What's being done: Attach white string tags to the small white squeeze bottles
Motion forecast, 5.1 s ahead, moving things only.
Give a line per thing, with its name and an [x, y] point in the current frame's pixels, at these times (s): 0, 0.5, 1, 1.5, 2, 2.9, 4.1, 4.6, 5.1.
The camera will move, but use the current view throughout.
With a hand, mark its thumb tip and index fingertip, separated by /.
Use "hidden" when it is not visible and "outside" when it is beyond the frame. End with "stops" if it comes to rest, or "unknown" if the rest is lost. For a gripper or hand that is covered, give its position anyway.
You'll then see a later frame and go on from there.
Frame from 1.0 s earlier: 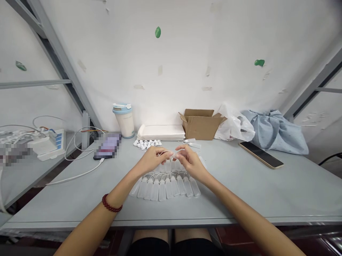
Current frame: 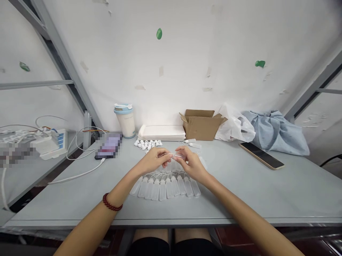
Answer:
small white squeeze bottle: [176, 156] [176, 153] [176, 154] [177, 154] [194, 144] [197, 149] stops
small white squeeze bottle: [204, 163] [204, 163] [204, 163] [204, 163] [204, 163] [203, 163] [197, 148] [186, 148] [182, 153]
small white cap: hidden hidden hidden hidden hidden [149, 149] [162, 150] [169, 152] [170, 150]
left hand: [173, 154]/[171, 162] [174, 154]/[174, 156] [174, 154]/[173, 159] [174, 154]/[171, 164] [155, 144]/[156, 141] [147, 152]/[149, 150] [165, 150]/[162, 148] [170, 152]/[168, 149] [171, 151]/[169, 149]
right hand: [176, 157]/[175, 152] [178, 153]/[174, 157] [178, 153]/[176, 157] [177, 154]/[175, 158] [193, 142]/[190, 143] [200, 157]/[210, 162] [195, 150]/[198, 153] [185, 152]/[187, 142] [180, 156]/[174, 147]

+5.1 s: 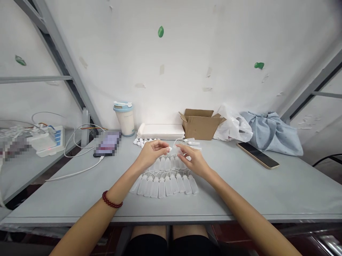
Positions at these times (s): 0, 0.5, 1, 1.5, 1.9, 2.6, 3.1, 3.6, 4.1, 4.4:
left hand: [171, 149]/[169, 147] [174, 151]/[174, 149] [172, 149]/[169, 149] [171, 151]/[169, 152] [173, 152]/[170, 150] [173, 151]/[173, 156] [172, 149]/[166, 158] [174, 149]/[170, 162] stops
right hand: [180, 155]/[174, 146] [180, 157]/[173, 150] [179, 157]/[173, 150] [182, 155]/[173, 151] [181, 151]/[176, 152] [180, 149]/[177, 152] [182, 147]/[179, 150] [180, 151]/[176, 153] stops

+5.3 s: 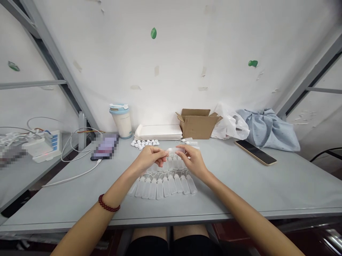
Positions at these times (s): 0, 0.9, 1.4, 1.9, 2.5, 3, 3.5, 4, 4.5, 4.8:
small white squeeze bottle: [174, 151] [174, 153] [177, 154] [191, 142] [192, 144] [192, 144] [191, 145] [194, 145] [194, 145] hidden
small white squeeze bottle: hidden hidden hidden [194, 161] [194, 161] [194, 161] [194, 161] [195, 162] [198, 155] [190, 150]
small white cap: [170, 150] [170, 153] [173, 154] [185, 141] [187, 143] hidden hidden hidden hidden hidden
small white cap: hidden hidden hidden hidden hidden hidden hidden [155, 148] [157, 148] [166, 150]
left hand: [169, 151]/[167, 159] [171, 152]/[169, 162] [174, 155]/[171, 164] [151, 142]/[152, 146] [144, 147]/[147, 146] [152, 145]/[150, 146] [152, 147]/[151, 146] [156, 148]/[156, 147] [160, 147]/[159, 147] [168, 150]/[168, 150]
right hand: [177, 151]/[175, 149] [175, 153]/[174, 154] [178, 148]/[183, 159] [194, 142]/[194, 141] [196, 145]/[194, 143] [196, 148]/[195, 146] [193, 147]/[193, 149] [194, 159]/[203, 165] [196, 154]/[201, 158] [190, 148]/[191, 153]

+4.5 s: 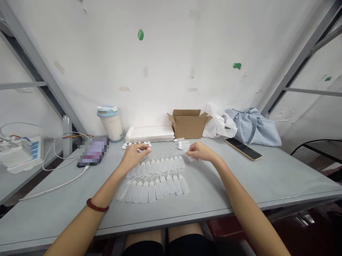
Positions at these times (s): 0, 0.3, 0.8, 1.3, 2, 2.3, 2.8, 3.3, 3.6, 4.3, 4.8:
small white squeeze bottle: [190, 154] [182, 150] [171, 158] [171, 157] [171, 157] [169, 157] [168, 155] [168, 155] [168, 153] [168, 155] [167, 157]
small white cap: [149, 150] [157, 151] [164, 155] [164, 156] [166, 157] [164, 156] [163, 154] [163, 154] [164, 153] [164, 153] [164, 156]
left hand: [152, 149]/[150, 149] [160, 151]/[160, 151] [164, 155]/[165, 159] [164, 156]/[164, 161] [167, 155]/[165, 163] [166, 160]/[166, 161] [165, 155]/[163, 162] [163, 152]/[161, 164] [166, 155]/[165, 160] [166, 154]/[165, 163] [165, 154]/[159, 165]
right hand: [188, 154]/[192, 158] [181, 149]/[182, 153] [170, 155]/[172, 163] [168, 150]/[171, 154] [169, 151]/[171, 155] [168, 151]/[170, 157] [167, 153]/[169, 154] [168, 152]/[170, 154] [169, 150]/[171, 153] [170, 148]/[173, 154] [168, 153]/[167, 159]

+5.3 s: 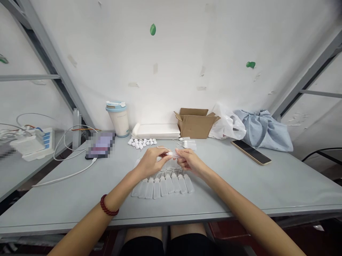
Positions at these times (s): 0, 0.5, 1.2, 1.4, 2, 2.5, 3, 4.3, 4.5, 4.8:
small white squeeze bottle: [176, 155] [176, 156] [191, 143] stops
small white squeeze bottle: hidden hidden [187, 162] [187, 162] [187, 162] [187, 162] [192, 153] [172, 155] [172, 156] [175, 155]
small white cap: [170, 154] [171, 155] [186, 142] [186, 143] [186, 143] hidden hidden hidden hidden hidden
small white cap: hidden hidden hidden hidden hidden [148, 148] [151, 146] [168, 153] [168, 154] [170, 155]
left hand: [172, 155]/[172, 159] [173, 156]/[168, 165] [139, 144]/[141, 146] [142, 146]/[142, 146] [142, 148]/[141, 151] [149, 148]/[149, 147] [153, 147]/[154, 145] [168, 153]/[167, 157] [168, 152]/[164, 161] [171, 156]/[169, 159]
right hand: [174, 148]/[178, 159] [174, 149]/[183, 158] [194, 139]/[193, 138] [194, 141]/[194, 139] [196, 139]/[195, 138] [189, 156]/[194, 160] [189, 154]/[194, 158] [171, 153]/[170, 154] [171, 155]/[170, 155] [173, 149]/[178, 157]

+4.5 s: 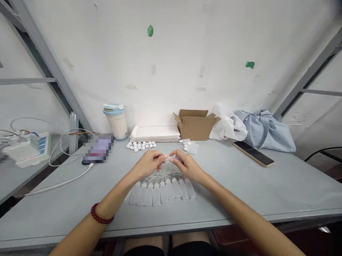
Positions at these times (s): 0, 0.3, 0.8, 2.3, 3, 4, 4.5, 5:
small white squeeze bottle: [172, 159] [175, 158] [176, 159] [176, 158] [176, 158] [175, 157] [183, 146] [180, 149]
small white cap: [167, 158] [170, 159] [171, 158] [171, 158] [171, 157] [170, 156] [177, 146] [176, 149]
left hand: [168, 156]/[164, 165] [171, 160]/[169, 162] [173, 157]/[172, 163] [173, 161]/[172, 168] [173, 160]/[173, 163] [172, 158]/[168, 169] [150, 148]/[152, 147] [149, 146]/[153, 144]
right hand: [171, 158]/[170, 159] [173, 153]/[179, 160] [176, 150]/[179, 157] [176, 152]/[180, 157] [176, 151]/[180, 157] [177, 153]/[178, 156] [182, 148]/[182, 146] [183, 151]/[183, 150]

